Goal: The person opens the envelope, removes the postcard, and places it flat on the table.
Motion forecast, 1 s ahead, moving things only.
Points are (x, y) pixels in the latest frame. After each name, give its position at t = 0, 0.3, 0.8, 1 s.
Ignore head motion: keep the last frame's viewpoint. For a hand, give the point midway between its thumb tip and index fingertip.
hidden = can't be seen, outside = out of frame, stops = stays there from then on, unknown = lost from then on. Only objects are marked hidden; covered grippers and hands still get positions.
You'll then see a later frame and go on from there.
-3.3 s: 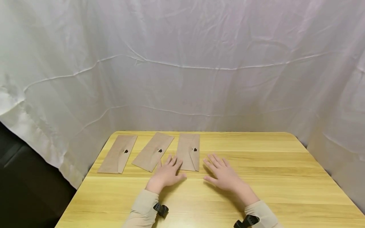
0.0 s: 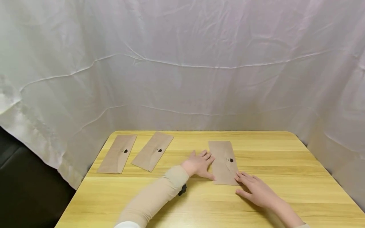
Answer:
brown envelope with heart seal: (224, 162) (230, 164) (242, 167) (247, 168)
left hand: (217, 168) (224, 170) (237, 174) (241, 175)
right hand: (236, 184) (243, 186) (256, 189) (261, 190)

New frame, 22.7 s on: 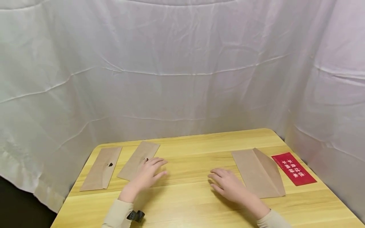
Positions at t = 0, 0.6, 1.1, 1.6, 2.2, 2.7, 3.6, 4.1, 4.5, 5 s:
brown envelope with heart seal: (139, 161) (139, 161) (140, 161) (140, 161) (141, 162) (143, 162) (148, 163) (153, 165) (158, 169) (163, 173)
left hand: (168, 167) (152, 160) (140, 162) (138, 169) (139, 170) (141, 170) (147, 172) (151, 173) (154, 175) (160, 178)
right hand: (211, 180) (199, 184) (190, 186) (180, 185) (167, 179) (157, 176) (153, 176) (159, 178) (165, 180) (174, 184)

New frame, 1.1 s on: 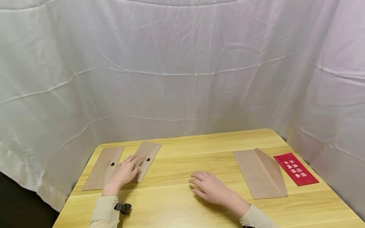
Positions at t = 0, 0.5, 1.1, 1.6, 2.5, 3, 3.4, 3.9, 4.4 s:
brown envelope with heart seal: (141, 161) (142, 161) (143, 161) (145, 162) (150, 163) (155, 165) (160, 168) (165, 172) (172, 177)
left hand: (142, 161) (140, 168) (141, 169) (143, 170) (149, 172) (152, 172) (156, 175) (162, 178) (168, 181)
right hand: (191, 186) (182, 185) (169, 179) (158, 176) (155, 176) (160, 177) (167, 180) (176, 184) (185, 189)

